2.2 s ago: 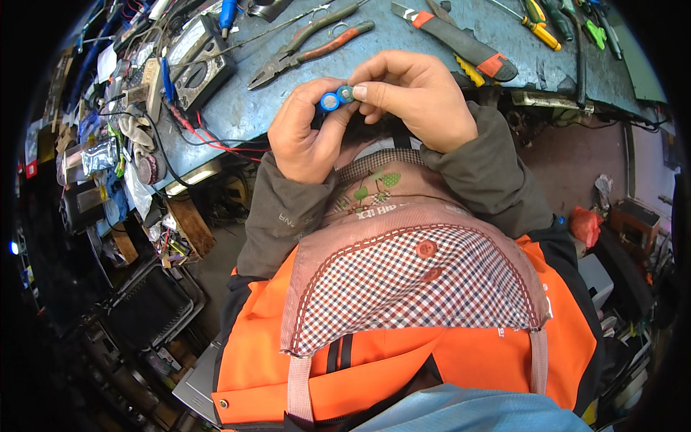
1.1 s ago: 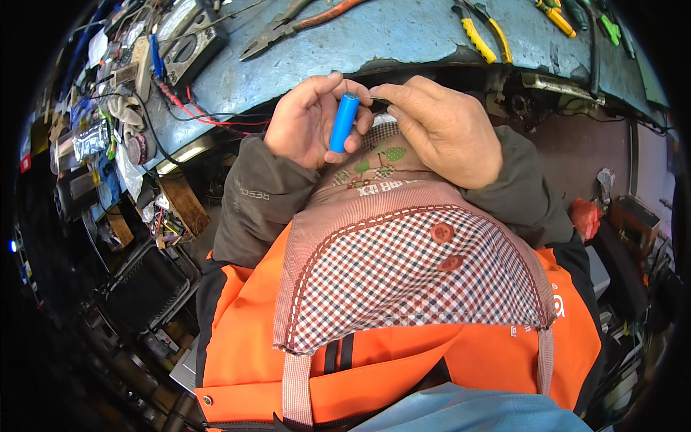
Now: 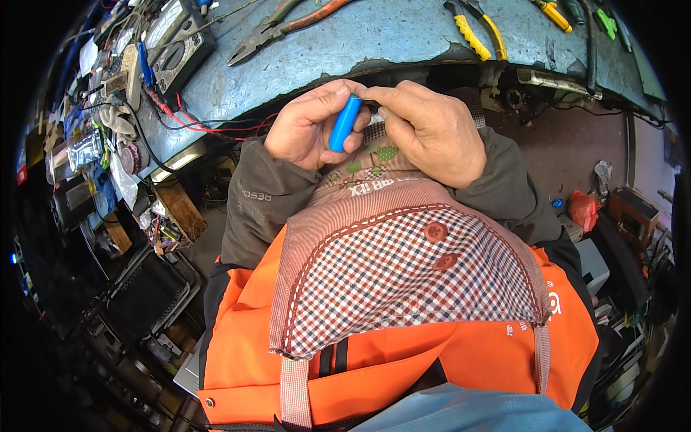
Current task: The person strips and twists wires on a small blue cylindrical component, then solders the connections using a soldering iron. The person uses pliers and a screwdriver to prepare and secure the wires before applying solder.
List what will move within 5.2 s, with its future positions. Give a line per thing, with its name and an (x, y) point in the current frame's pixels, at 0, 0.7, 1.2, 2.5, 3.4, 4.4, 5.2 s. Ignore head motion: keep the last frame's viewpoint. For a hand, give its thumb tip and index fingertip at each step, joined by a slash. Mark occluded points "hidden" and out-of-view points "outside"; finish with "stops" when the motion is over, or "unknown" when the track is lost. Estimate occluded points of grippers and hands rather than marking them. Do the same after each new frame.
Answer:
blue two-cell battery pack with wired circuit board: (344, 123) (344, 123) (303, 83) outside outside outside hidden
red and black utility knife: (377, 105) (374, 107) (332, 54) outside stops
left hand: (337, 85)/(369, 90) (335, 85)/(364, 89) (281, 39)/(322, 43) outside unknown
right hand: (387, 116)/(361, 88) (385, 121)/(359, 86) (346, 73)/(306, 39) outside outside outside unknown

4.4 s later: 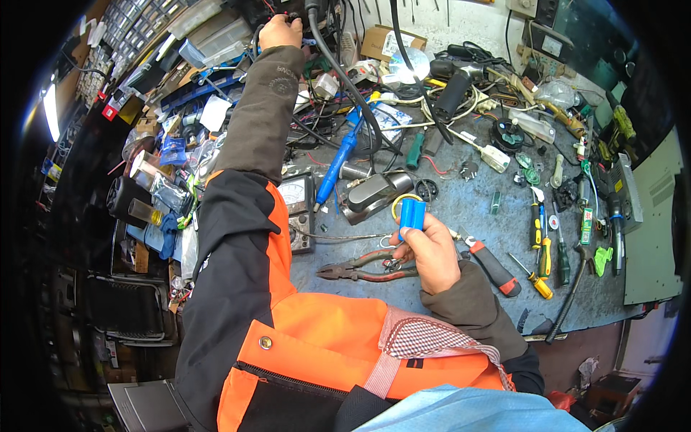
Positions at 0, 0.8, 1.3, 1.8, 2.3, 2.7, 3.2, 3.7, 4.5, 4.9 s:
blue two-cell battery pack with wired circuit board: (412, 216) (347, 182) (223, 98) (223, 99) (229, 97) (335, 163) (423, 245) (424, 252) stops
red and black utility knife: (490, 266) (490, 266) (490, 266) (490, 266) (490, 266) (490, 266) (490, 266) (486, 254) (453, 295) (452, 298)
left hand: (301, 18)/(283, 16) (355, 201)/(358, 179) (205, 98)/(221, 95) (209, 97)/(221, 97) (217, 97)/(230, 100) (346, 177)/(348, 149) (436, 262)/(446, 238) (435, 268)/(447, 257) stops
right hand: (405, 228)/(400, 223) (374, 219)/(381, 176) outside outside outside (520, 262)/(520, 253) (467, 287)/(483, 274) (484, 262)/(493, 250) (448, 300)/(450, 276) (443, 299)/(447, 280)

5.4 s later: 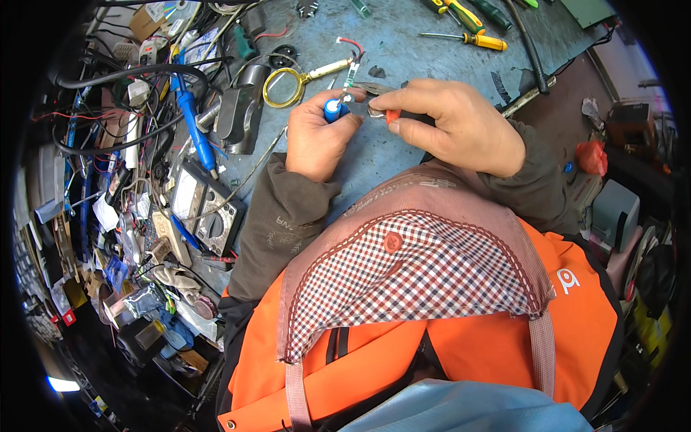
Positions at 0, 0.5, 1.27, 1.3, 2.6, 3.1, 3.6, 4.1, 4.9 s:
blue two-cell battery pack with wired circuit board: (337, 108) (338, 108) (332, 105) (333, 105) (334, 102) (333, 99) (327, 103) (324, 103) (322, 98)
red and black utility knife: (406, 116) (409, 112) (378, 114) (379, 114) (380, 107) (376, 105) (381, 102) (419, 38) (445, 63)
yellow and black needle-nose pliers: (380, 90) (380, 90) (380, 90) (380, 90) (380, 90) (380, 90) (380, 90) (380, 90) (419, 89)
left hand: (360, 117)/(363, 97) (359, 118)/(365, 100) (351, 113)/(357, 105) (351, 113)/(356, 105) (351, 111)/(356, 106) (351, 109)/(355, 107) (349, 113)/(353, 105) (355, 105)/(353, 93) (333, 99)/(323, 86)
right hand: (400, 126)/(379, 105) (403, 121)/(381, 101) (388, 127)/(374, 101) (388, 127)/(374, 101) (391, 123)/(378, 99) (385, 123)/(373, 99) (394, 119)/(378, 96) (422, 47)/(411, 24) (426, 99)/(440, 98)

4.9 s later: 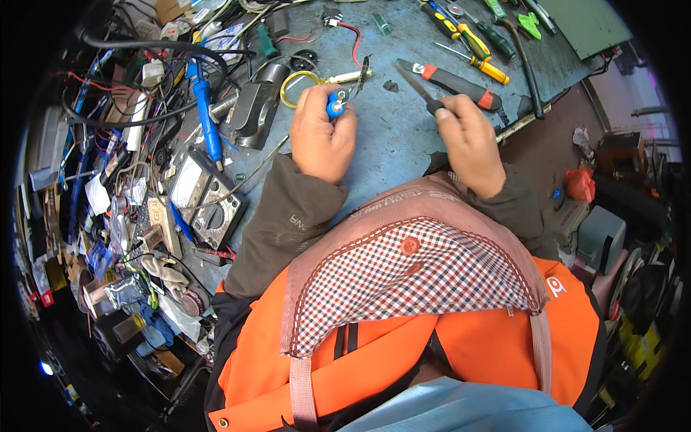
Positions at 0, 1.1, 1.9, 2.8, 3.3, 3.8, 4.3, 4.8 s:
yellow and black needle-nose pliers: (433, 104) (400, 121) (399, 122) (398, 114) (412, 116) (411, 122) (430, 118) (408, 130)
left hand: (347, 107)/(339, 93) (341, 112)/(331, 83) (341, 109)/(330, 83) (346, 114)/(333, 88) (330, 91)/(343, 91) (315, 98)/(340, 87) (348, 105)/(344, 92) (348, 111)/(335, 92)
right hand: (433, 115)/(445, 116) (398, 146)/(407, 127) (397, 142)/(407, 124) (412, 131)/(412, 115) (417, 133)/(423, 116) (413, 140)/(421, 124) (416, 140)/(435, 126) (399, 151)/(416, 135)

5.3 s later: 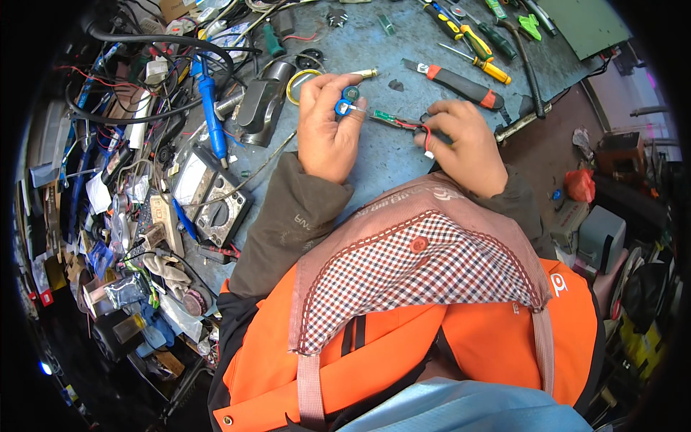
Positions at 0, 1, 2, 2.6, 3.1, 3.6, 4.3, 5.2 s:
blue two-cell battery pack with wired circuit board: (347, 102) (369, 111) (107, 134) (110, 138) (113, 141) (95, 136) (129, 109) (233, 150)
black hot air gun with cord: hidden hidden hidden (119, 1) hidden hidden hidden (284, 61)
left hand: (360, 103)/(358, 79) (369, 117)/(373, 91) (90, 145)/(99, 118) (97, 136)/(102, 125) (102, 137)/(106, 129) (102, 119)/(91, 114) (158, 108)/(145, 80) (234, 160)/(228, 137)
right hand: (425, 138)/(431, 124) (387, 107)/(371, 89) unknown

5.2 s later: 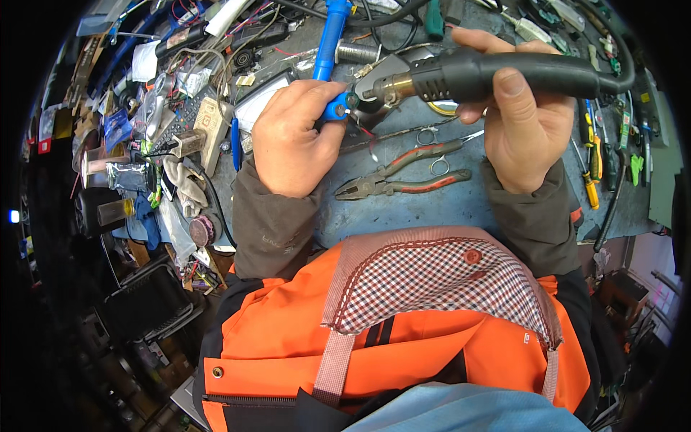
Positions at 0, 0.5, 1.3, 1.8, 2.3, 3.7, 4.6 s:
black hot air gun with cord: (480, 78) (467, 79) (465, 79) stops
left hand: (332, 117)/(342, 89) (333, 116)/(339, 90) (331, 112)/(337, 86) (334, 116)/(339, 89) (337, 118)/(341, 92) (338, 113)/(322, 100) (338, 115)/(321, 101)
right hand: (510, 75)/(508, 41) (467, 86)/(487, 46) (460, 82)/(468, 57) (448, 78)/(482, 45) (445, 83)/(479, 45) (444, 82)/(477, 49) (442, 84)/(464, 52)

